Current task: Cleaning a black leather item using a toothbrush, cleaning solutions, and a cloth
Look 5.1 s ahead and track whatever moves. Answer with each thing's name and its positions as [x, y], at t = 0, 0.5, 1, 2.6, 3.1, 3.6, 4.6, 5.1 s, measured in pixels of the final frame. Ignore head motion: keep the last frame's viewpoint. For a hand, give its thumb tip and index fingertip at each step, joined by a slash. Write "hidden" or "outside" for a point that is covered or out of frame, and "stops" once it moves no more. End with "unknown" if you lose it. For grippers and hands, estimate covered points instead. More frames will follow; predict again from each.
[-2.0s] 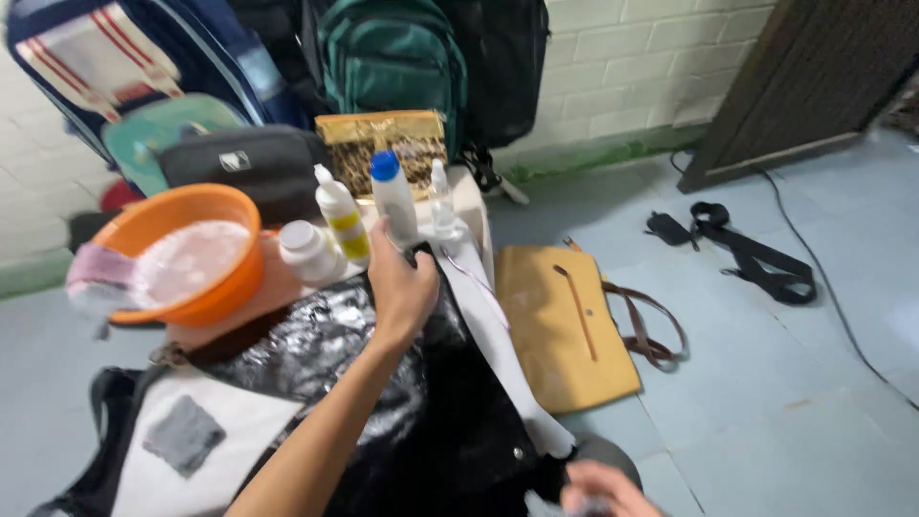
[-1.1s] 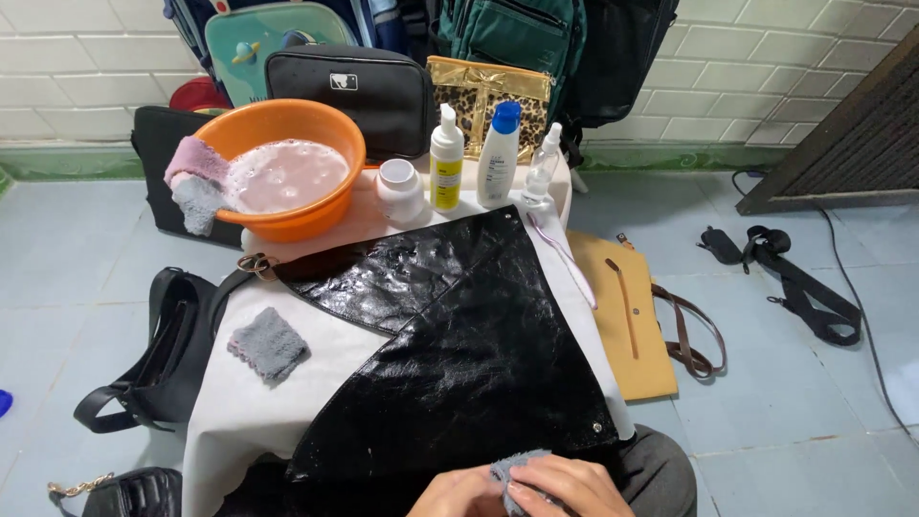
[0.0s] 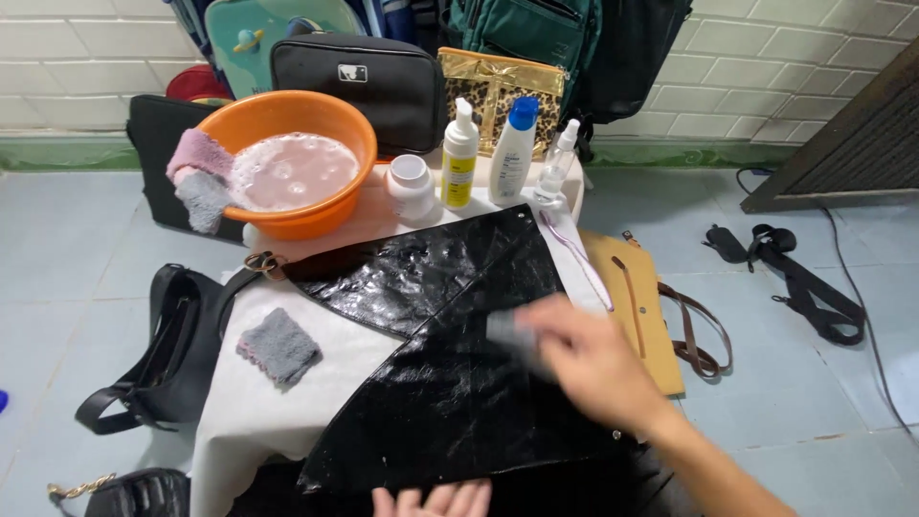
grey wiping cloth: [514, 335] [453, 516] [564, 441] [372, 368] [266, 289] [294, 314] [276, 317] [276, 317]
small white jar: [411, 187] [411, 187] [411, 187] [411, 187] [411, 187] [411, 187] [472, 258] [441, 379]
pink and white toothbrush: [577, 258] [577, 258] [577, 258] [577, 258] [577, 258] [577, 258] [642, 242] hidden
glossy black leather bag: [459, 352] [479, 357] [478, 358] [522, 344] stops
left hand: [374, 492]/[422, 458] [339, 507]/[371, 469] [304, 486]/[339, 451] [370, 373]/[371, 367] [280, 313]/[272, 267] [357, 312]/[342, 266] [481, 279]/[452, 217] [489, 379]/[414, 335]
right hand: [536, 345]/[511, 331] outside [566, 473]/[561, 438] unknown

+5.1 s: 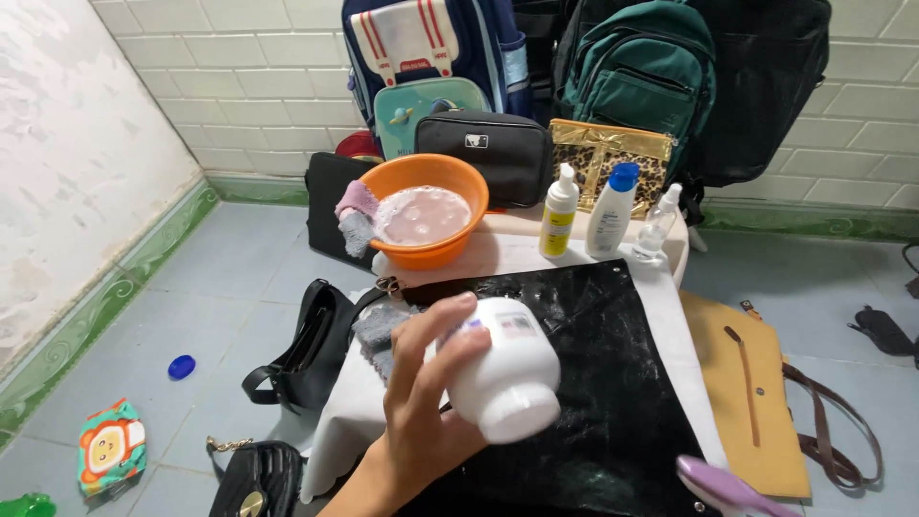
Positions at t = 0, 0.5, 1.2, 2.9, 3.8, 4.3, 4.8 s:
small white jar: [498, 368] [502, 400] [497, 401] [518, 251] [505, 241] stops
pink and white toothbrush: hidden hidden [639, 494] [709, 452] [552, 333] [608, 330] [631, 380]
left hand: [540, 390]/[484, 333] [535, 416]/[496, 363] [515, 419]/[491, 361] [531, 272]/[494, 240] [415, 312]/[419, 295] [407, 317]/[407, 296] [411, 318]/[411, 301]

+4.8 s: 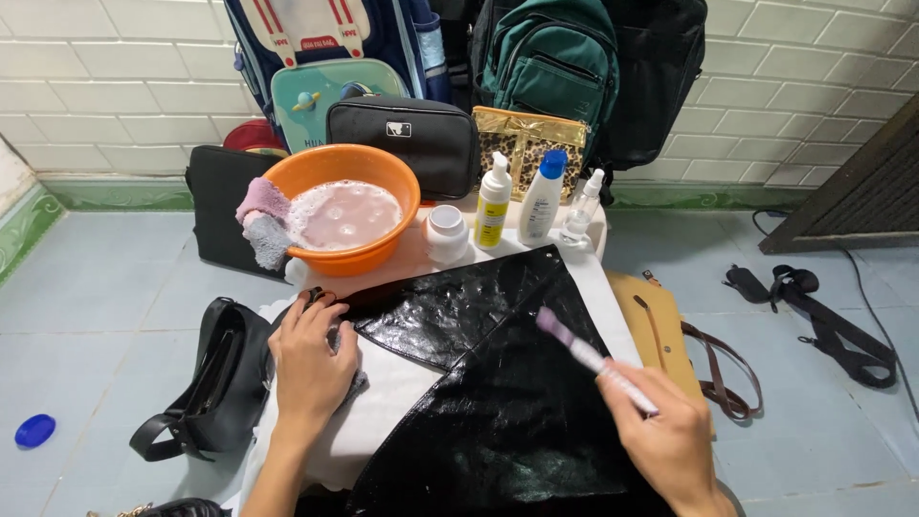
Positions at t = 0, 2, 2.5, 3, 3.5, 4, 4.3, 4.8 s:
small white jar: [447, 234] [458, 264] [490, 362] [476, 369] [410, 352] [407, 349] [410, 354] [429, 357]
pink and white toothbrush: [593, 359] hidden [570, 457] [560, 472] [621, 418] [566, 421] [564, 438] [518, 439]
left hand: [349, 330]/[345, 310] [465, 277]/[446, 236] [483, 360]/[500, 349] [466, 372]/[487, 351] [426, 370]/[402, 325] [423, 371]/[398, 319] [429, 373]/[400, 324] [427, 376]/[424, 332]

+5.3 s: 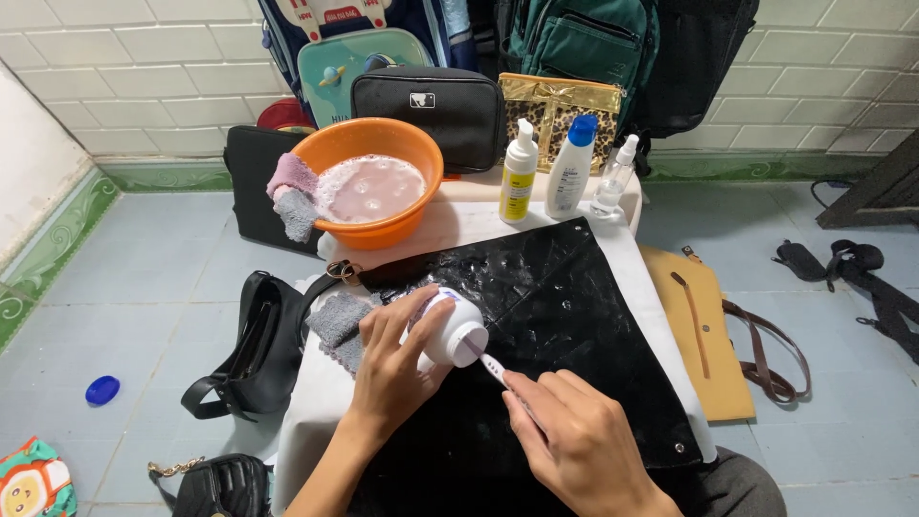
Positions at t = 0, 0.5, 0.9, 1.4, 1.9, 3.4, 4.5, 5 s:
small white jar: [452, 329] [436, 314] [428, 307] [470, 230] [469, 197] stops
pink and white toothbrush: [500, 373] [612, 401] [566, 440] [635, 449] [603, 376] [410, 293] [405, 300] [401, 288]
left hand: [457, 349]/[450, 301] [448, 344]/[428, 281] [442, 337]/[417, 275] [489, 253]/[459, 214] [476, 240]/[448, 215] [358, 290]/[361, 266] [364, 294]/[365, 265] [359, 293]/[373, 264]
right hand: [513, 404]/[503, 377] [651, 420]/[623, 407] [601, 473]/[594, 450] [662, 493]/[662, 468] [642, 405]/[633, 383] [439, 314]/[437, 295] [418, 332]/[426, 301] [412, 315]/[413, 292]

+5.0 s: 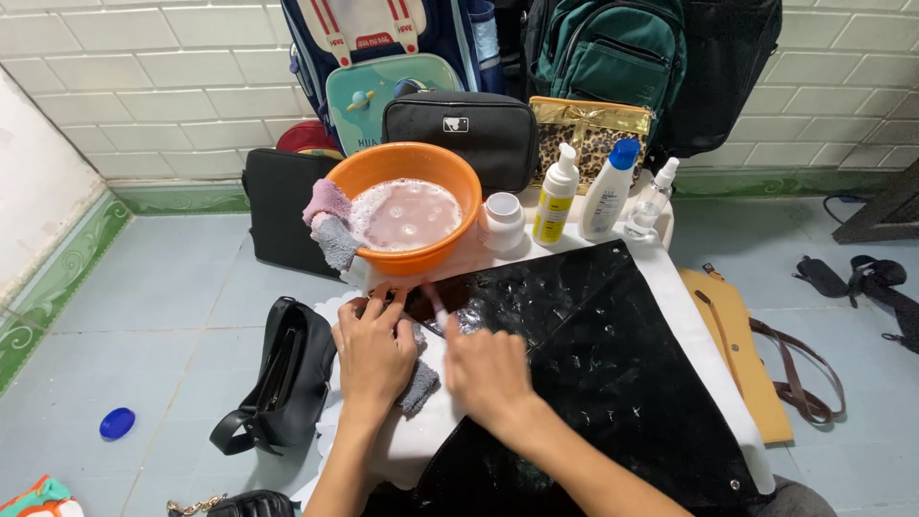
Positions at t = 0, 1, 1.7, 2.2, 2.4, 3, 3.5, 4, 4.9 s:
pink and white toothbrush: [442, 317] [474, 304] [488, 321] [493, 346] [485, 354] [469, 336] [543, 326] [539, 348] [529, 354]
right hand: [456, 346]/[453, 321] [485, 339]/[486, 324] [513, 353]/[503, 325] [529, 367]/[509, 348] [517, 380]/[497, 369] [504, 356]/[503, 342] [565, 364]/[549, 338] [570, 373]/[553, 353] [564, 374]/[544, 352]

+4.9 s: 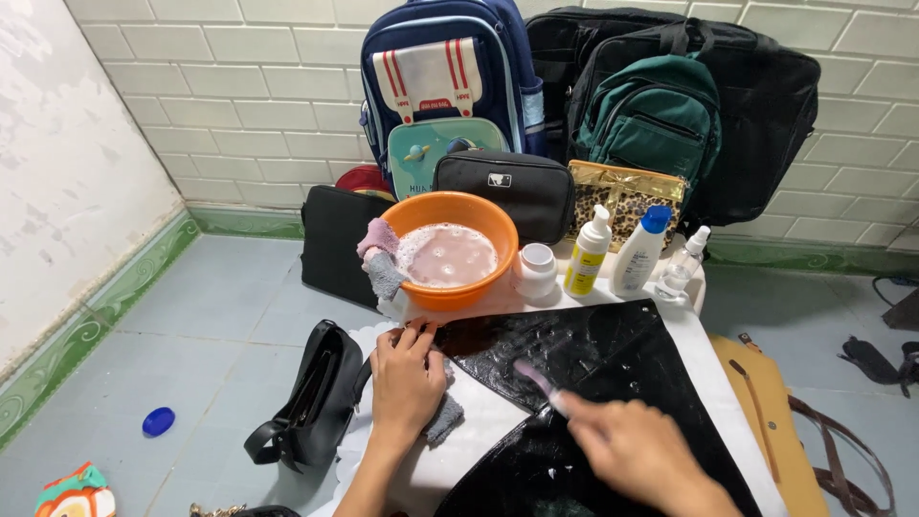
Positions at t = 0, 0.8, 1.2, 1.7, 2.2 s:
pink and white toothbrush: [554, 396] [554, 367] [575, 366] [544, 367] [623, 345]
right hand: [588, 420]/[569, 396] [582, 395]/[569, 375] [601, 390]/[586, 371] [579, 389]/[561, 370] [634, 380]/[622, 358]

